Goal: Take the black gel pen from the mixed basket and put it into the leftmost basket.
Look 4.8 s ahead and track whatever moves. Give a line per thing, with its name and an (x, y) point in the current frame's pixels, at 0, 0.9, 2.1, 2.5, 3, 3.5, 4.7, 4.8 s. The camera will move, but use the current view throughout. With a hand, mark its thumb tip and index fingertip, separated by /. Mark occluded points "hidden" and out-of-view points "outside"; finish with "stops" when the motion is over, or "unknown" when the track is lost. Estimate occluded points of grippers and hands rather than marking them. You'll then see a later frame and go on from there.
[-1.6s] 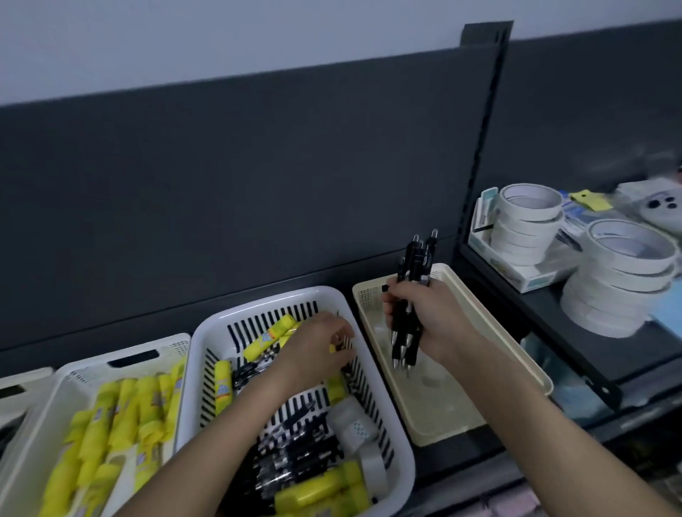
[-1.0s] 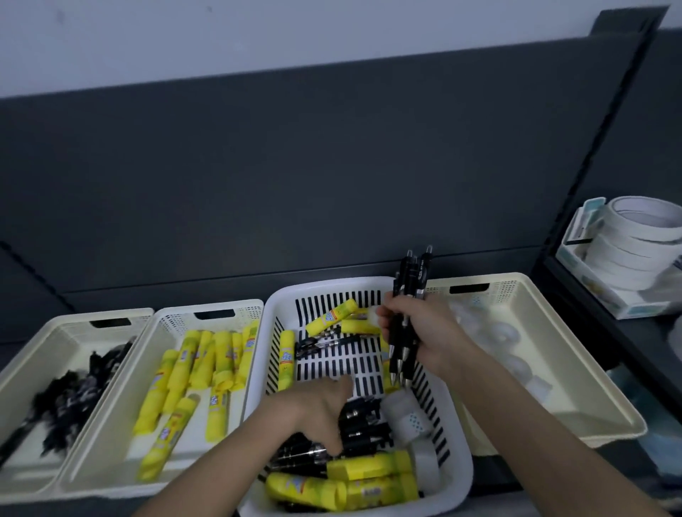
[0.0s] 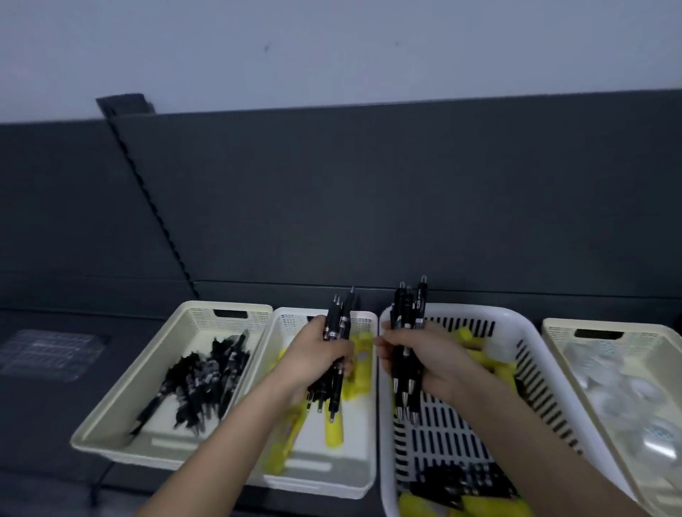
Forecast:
bunch of black gel pens: (407, 350) (210, 386) hidden hidden hidden hidden hidden hidden
bunch of black gel pens: (334, 354) (173, 387) hidden hidden hidden hidden hidden hidden
bunch of yellow glue sticks: (474, 348) (474, 348) (474, 348) (474, 348) (444, 348) (468, 352) (420, 326) (414, 330)
clear tape roll: hidden (430, 351) hidden hidden hidden (534, 334) (526, 419) (521, 427)
left hand: (352, 349)/(343, 343) (181, 367)/(188, 359) (423, 352)/(415, 335) (440, 360)/(418, 347) (413, 377)/(416, 347) (475, 353)/(475, 349) (435, 314)/(437, 304) (429, 315)/(434, 305)
right hand: (381, 337)/(379, 330) (213, 371)/(195, 358) (468, 351)/(461, 347) (477, 361)/(462, 346) (483, 361)/(483, 358) (511, 315)/(504, 313) (477, 397)/(475, 402) (463, 411)/(467, 411)

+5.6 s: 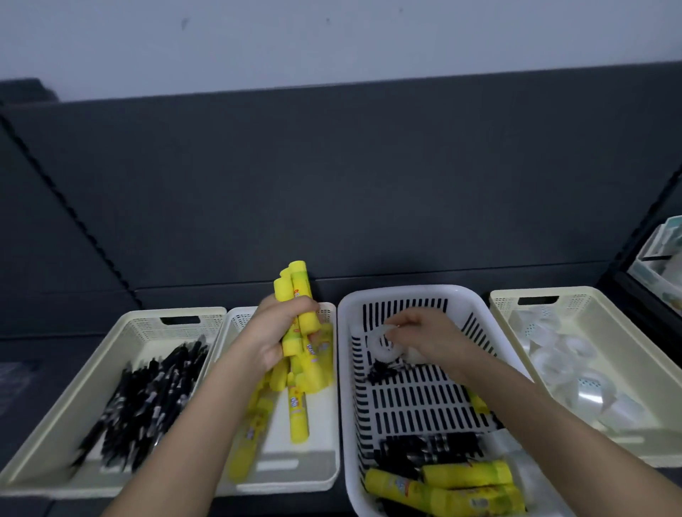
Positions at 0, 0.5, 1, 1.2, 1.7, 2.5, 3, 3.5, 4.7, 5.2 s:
bunch of yellow glue sticks: (299, 320) (292, 353) hidden hidden hidden hidden hidden hidden hidden hidden
clear tape roll: (413, 355) (390, 357) (439, 355) hidden hidden hidden hidden hidden hidden hidden
clear tape roll: (384, 342) (355, 345) (410, 339) (468, 327) (562, 337) hidden hidden hidden hidden hidden
bunch of black gel pens: (388, 370) (388, 370) (388, 370) (388, 370) (388, 370) (414, 357) (441, 391) (434, 385) (371, 317) (277, 308)
yellow glue stick: (476, 399) (476, 399) (476, 399) (476, 399) (476, 399) (476, 399) (476, 399) (476, 399) (412, 326) (327, 334)
left hand: (321, 310)/(315, 308) (301, 364)/(285, 344) (377, 343)/(370, 307) (415, 352)/(411, 319) (458, 360)/(454, 330) (405, 372)/(413, 357) (436, 460)/(442, 382) (416, 396)/(421, 381) (385, 331)/(379, 329) (297, 320)/(285, 318)
right hand: (386, 330)/(381, 324) (361, 332)/(357, 323) (414, 326)/(409, 319) (466, 318)/(461, 308) (576, 335)/(575, 320) (491, 350)/(481, 341) (494, 349)/(485, 341) (494, 350)/(483, 343) (412, 327)/(406, 330) (337, 352)/(321, 339)

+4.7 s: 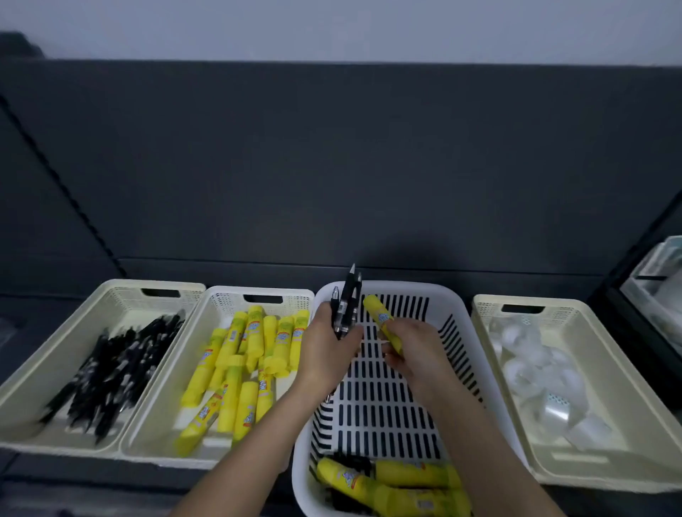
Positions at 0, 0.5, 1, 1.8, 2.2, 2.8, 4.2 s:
bunch of black gel pens: (345, 309) (248, 290) (162, 300) hidden hidden hidden hidden
yellow glue stick: (384, 322) (293, 322) (221, 338) (242, 358) stops
bunch of yellow glue sticks: (418, 487) (418, 487) (418, 487) (418, 487) (418, 487) (425, 488) (369, 357)
bunch of black gel pens: (350, 474) (350, 474) (350, 474) (350, 474) (350, 474) (350, 474) (370, 478)
left hand: (356, 324)/(349, 321) (265, 305)/(252, 301) (170, 315)/(158, 310) (182, 339)/(176, 318) (290, 354)/(294, 330) (433, 497)/(436, 449) (370, 377)/(371, 362)
right hand: (384, 324)/(378, 325) (305, 340)/(289, 325) (235, 334)/(236, 333) (249, 337)/(245, 331) (359, 341)/(357, 330) (453, 364)/(441, 353) (390, 482)/(388, 422)

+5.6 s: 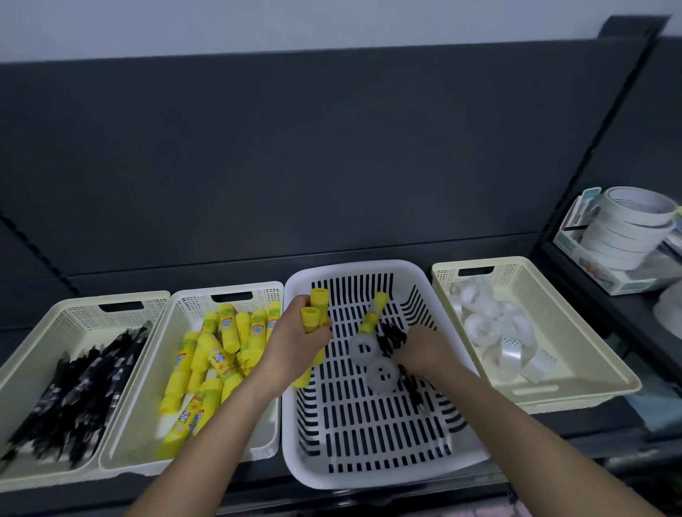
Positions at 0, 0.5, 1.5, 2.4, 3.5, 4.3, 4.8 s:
bunch of yellow glue sticks: (312, 333) (292, 332) hidden hidden hidden hidden hidden
bunch of black gel pens: (402, 360) (395, 336) (228, 329) hidden hidden hidden hidden
yellow glue stick: (373, 313) (373, 313) (373, 313) (373, 313) (352, 313) (345, 316) (239, 323)
pair of clear tape rolls: (373, 362) (373, 362) (373, 362) (373, 362) (357, 356) (387, 340) (334, 335)
left hand: (329, 326)/(327, 316) (312, 319)/(309, 312) (148, 363)/(134, 336) (94, 382)/(91, 364) (340, 327)/(342, 316) (334, 308)/(335, 315) (224, 330)/(220, 317)
right hand: (403, 356)/(408, 354) (378, 328)/(386, 334) (212, 329)/(212, 328) (167, 324)/(162, 318) (354, 361)/(352, 342) (378, 316)/(386, 297) (324, 309)/(329, 300)

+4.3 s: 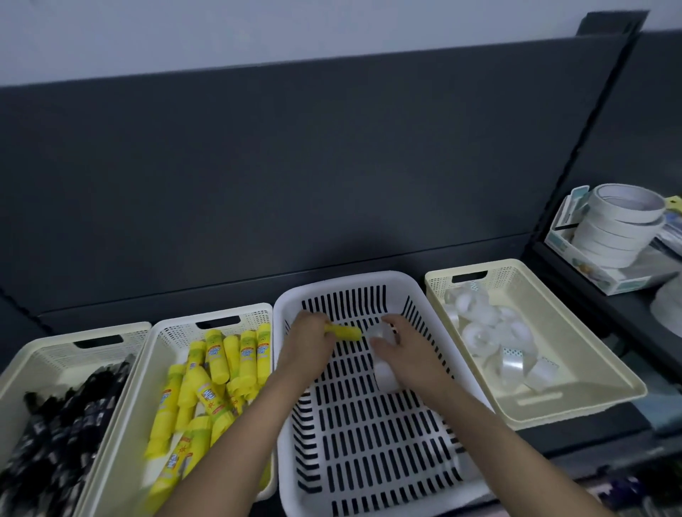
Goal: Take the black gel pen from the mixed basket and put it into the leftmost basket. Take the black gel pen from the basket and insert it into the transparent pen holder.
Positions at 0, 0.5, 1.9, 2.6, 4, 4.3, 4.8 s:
yellow glue stick: (339, 332) (224, 351) hidden hidden hidden hidden hidden
pair of clear tape rolls: (384, 357) (327, 359) hidden hidden hidden hidden hidden
cream basket of black pens: (62, 421) (62, 421) (62, 421) (62, 421) (10, 446) outside (7, 440)
left hand: (326, 327)/(328, 335) (210, 363)/(205, 348) (339, 343)/(336, 326) (133, 434)/(128, 411) outside outside outside
right hand: (372, 334)/(379, 312) (315, 333)/(320, 322) (415, 308)/(415, 284) (207, 396)/(206, 373) (32, 431)/(21, 422) (2, 433)/outside (14, 439)/(16, 425)

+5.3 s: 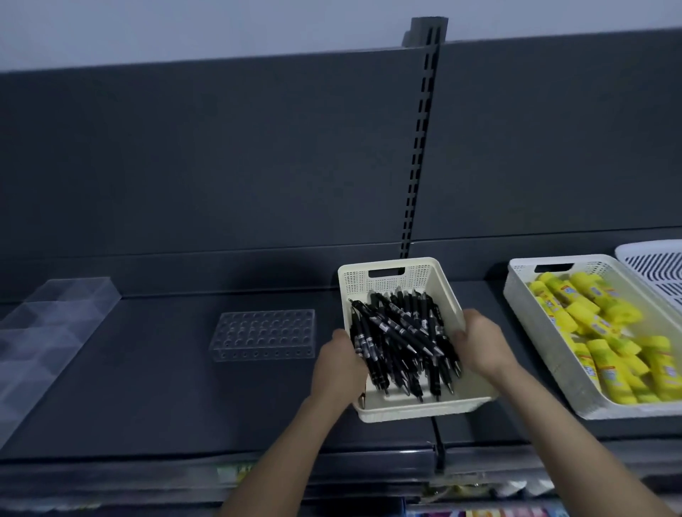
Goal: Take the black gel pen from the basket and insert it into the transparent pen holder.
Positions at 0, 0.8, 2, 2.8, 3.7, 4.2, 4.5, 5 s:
cream basket of black pens: (407, 339) (164, 333) (123, 355) stops
bunch of black gel pens: hidden hidden (123, 351) (147, 344) (124, 292) (154, 284) (152, 289) (155, 266)
single black gel pen: hidden hidden hidden (162, 307) (174, 323) (252, 292) (272, 316) (274, 279)
left hand: (345, 356)/(352, 354) (61, 354)/(74, 344) (85, 351)/(105, 321) (149, 347)/(136, 337) (153, 290)/(154, 293) (178, 282)/(174, 282) (177, 285)/(172, 289) (179, 266)/(172, 266)
right hand: (459, 330)/(457, 330) (232, 316)/(224, 332) (166, 339)/(158, 342) (174, 324)/(171, 329) (164, 310)/(151, 322) (241, 314)/(243, 309) (266, 360)/(270, 307) (267, 286)/(275, 306)

